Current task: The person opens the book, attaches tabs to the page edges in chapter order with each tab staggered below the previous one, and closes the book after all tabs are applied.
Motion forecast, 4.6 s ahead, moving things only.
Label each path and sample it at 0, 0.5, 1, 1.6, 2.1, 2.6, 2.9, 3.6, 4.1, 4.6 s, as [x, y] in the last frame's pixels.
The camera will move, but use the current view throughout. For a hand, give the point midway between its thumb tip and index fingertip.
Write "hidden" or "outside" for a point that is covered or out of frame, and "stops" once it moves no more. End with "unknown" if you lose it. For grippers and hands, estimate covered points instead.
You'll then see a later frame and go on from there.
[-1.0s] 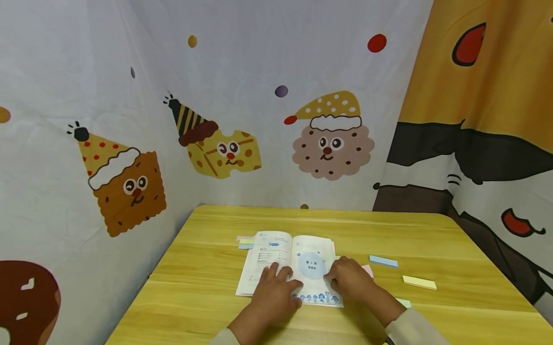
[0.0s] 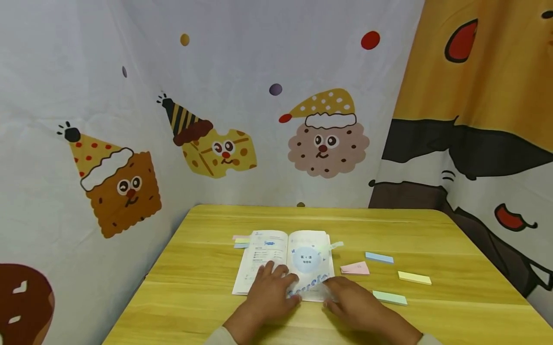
left hand: [300, 290] [280, 258] [288, 283] [300, 291] [300, 291] [297, 285] [289, 266] [295, 288] [302, 288] [290, 263]

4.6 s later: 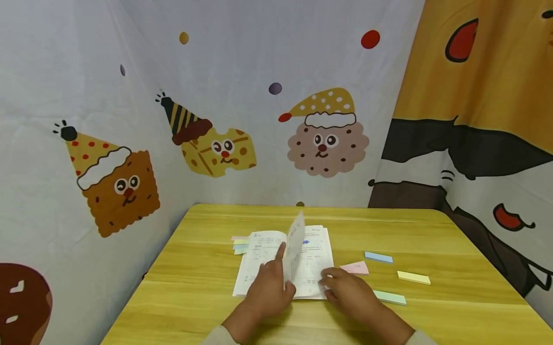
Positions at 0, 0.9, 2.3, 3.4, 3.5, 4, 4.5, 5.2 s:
left hand: [289, 263] [304, 289] [300, 283] [303, 290] [301, 285] [274, 254] [303, 288] [279, 256]

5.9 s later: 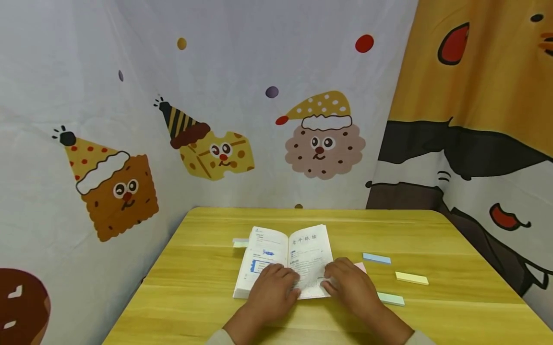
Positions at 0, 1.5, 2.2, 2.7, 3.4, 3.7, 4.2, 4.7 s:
pink sticky tab: [359, 266] [359, 266] [359, 266] [359, 266] [359, 266] [359, 266] [343, 271] [343, 270]
left hand: [300, 281] [275, 258] [303, 290] [293, 272] [292, 286] stops
right hand: [328, 284] [324, 291] [332, 285] [319, 281] [323, 293] [330, 289] [346, 269] [345, 271]

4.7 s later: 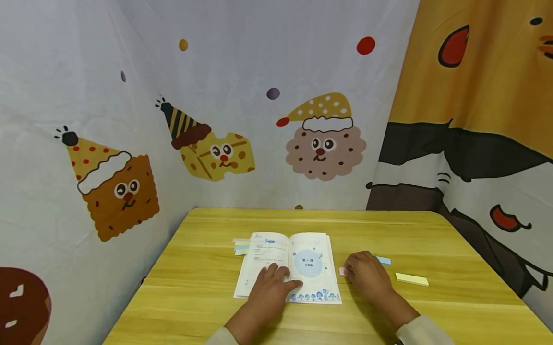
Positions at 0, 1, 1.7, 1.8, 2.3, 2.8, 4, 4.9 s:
pink sticky tab: [344, 270] [330, 260] [328, 261] [328, 260] [328, 261] [327, 261] hidden [335, 262]
left hand: [294, 290] [294, 292] [294, 291] [295, 291] [295, 291] [295, 291] [296, 291] [272, 262]
right hand: [346, 272] [332, 263] [330, 265] [330, 264] [329, 264] [328, 263] [325, 274] [322, 303]

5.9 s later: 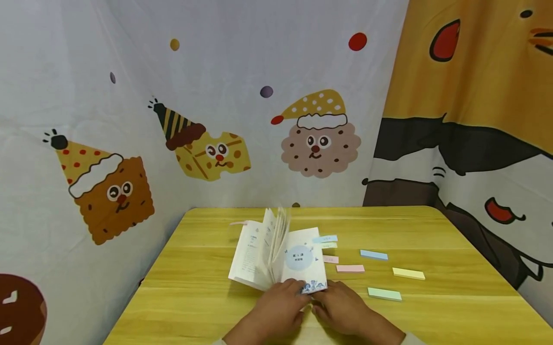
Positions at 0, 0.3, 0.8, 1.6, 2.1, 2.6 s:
yellow paperback book: [281, 261] [283, 260] [293, 262] [302, 263] stops
left hand: [309, 308] [306, 319] [273, 285] [303, 304] [303, 307] [304, 308]
right hand: [311, 303] [312, 304] [313, 303] [318, 307] [322, 297] [318, 304]

